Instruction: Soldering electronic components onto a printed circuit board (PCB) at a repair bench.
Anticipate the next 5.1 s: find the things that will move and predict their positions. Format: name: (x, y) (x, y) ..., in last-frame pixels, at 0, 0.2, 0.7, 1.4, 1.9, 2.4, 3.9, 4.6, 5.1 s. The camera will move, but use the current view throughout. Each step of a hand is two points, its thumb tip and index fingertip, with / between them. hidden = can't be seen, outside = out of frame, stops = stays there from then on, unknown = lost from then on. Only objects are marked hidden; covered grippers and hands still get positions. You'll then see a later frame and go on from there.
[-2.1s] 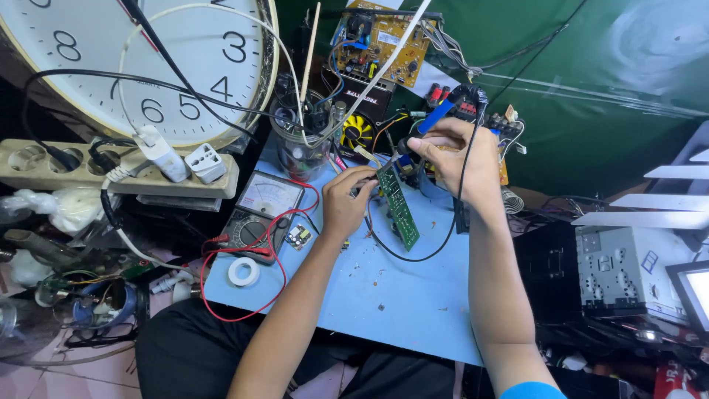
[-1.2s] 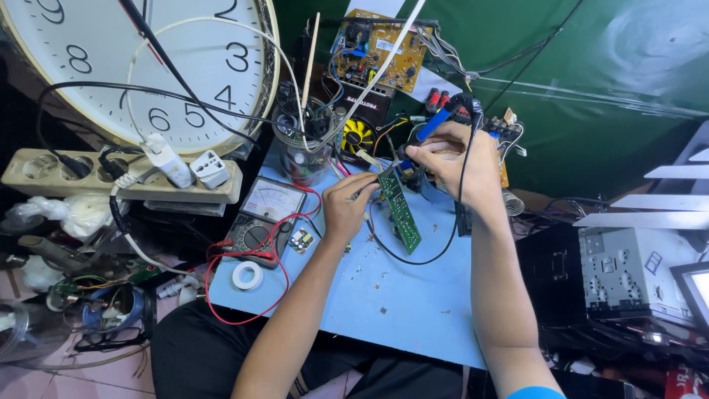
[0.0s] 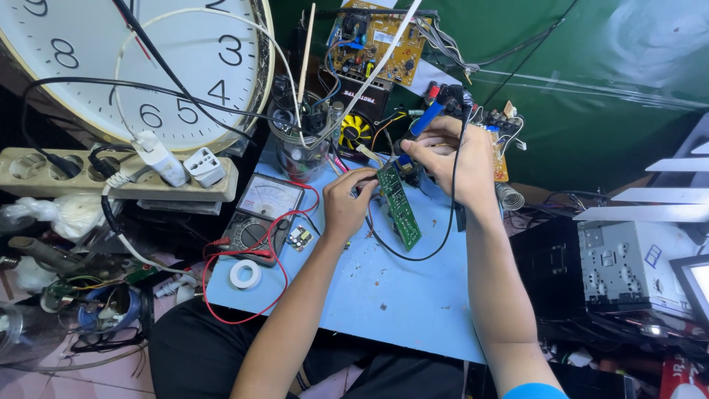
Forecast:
blue soldering iron: (422, 123) (420, 124) (419, 125) (424, 136) (422, 133) (429, 134) (434, 152) (430, 158) (428, 159)
right hand: (407, 145)/(419, 128) (406, 146)/(418, 130) (402, 148)/(415, 130) (406, 162)/(417, 145) (405, 159)/(417, 141) (408, 146)/(416, 137) (410, 149)/(425, 142) (404, 158)/(424, 148) (404, 162)/(424, 151)

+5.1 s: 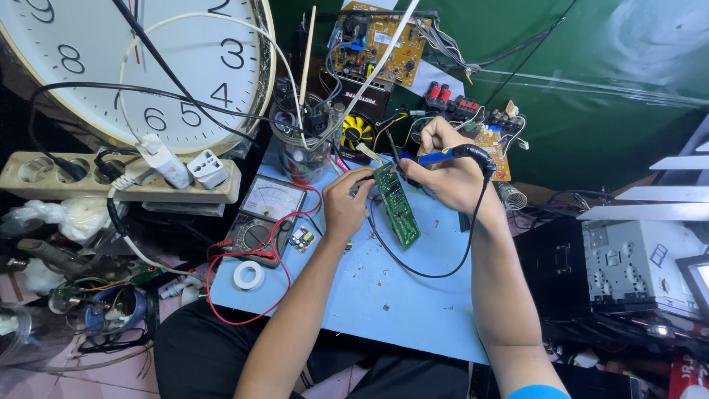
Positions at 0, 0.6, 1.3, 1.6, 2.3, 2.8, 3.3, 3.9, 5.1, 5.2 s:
blue soldering iron: (429, 158) (440, 149) (436, 149) (436, 150) (435, 152) (433, 154) (431, 157) stops
right hand: (405, 162)/(424, 151) (425, 149)/(441, 148) (416, 153)/(435, 150) (417, 153)/(434, 150) (416, 152)/(433, 151) (412, 154)/(431, 151) (410, 157)/(428, 153) stops

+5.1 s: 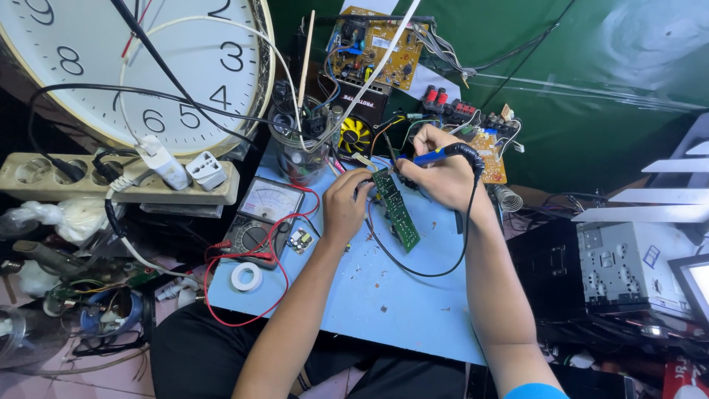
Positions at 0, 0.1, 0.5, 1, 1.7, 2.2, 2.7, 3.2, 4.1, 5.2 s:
blue soldering iron: (424, 158) (424, 159) (423, 161) (425, 154) (426, 144) stops
right hand: (405, 159)/(421, 155) (405, 159)/(421, 155) (404, 164)/(420, 155) (395, 163)/(406, 150) (408, 161)/(416, 143) (409, 160)/(420, 140) (409, 159)/(420, 142) (407, 160)/(418, 142) (410, 166)/(415, 149) (409, 164)/(414, 146)

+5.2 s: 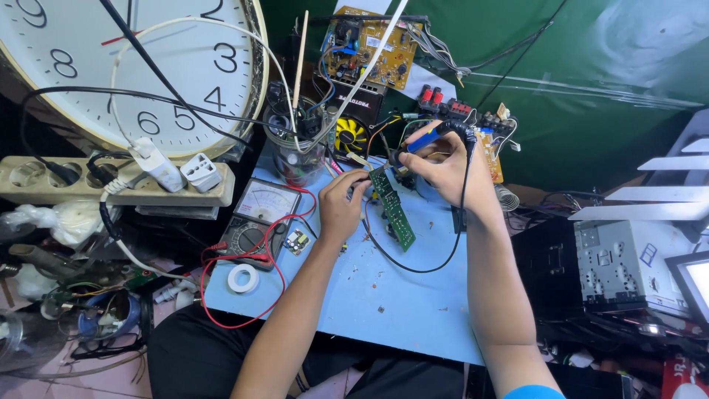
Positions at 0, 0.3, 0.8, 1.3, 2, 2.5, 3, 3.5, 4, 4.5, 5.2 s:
right hand: (405, 164)/(409, 146) (405, 164)/(410, 146) (407, 154)/(414, 139) (408, 157)/(415, 141) (409, 150)/(417, 136) (406, 156)/(413, 140) (401, 165)/(406, 145) (402, 158)/(414, 146) stops

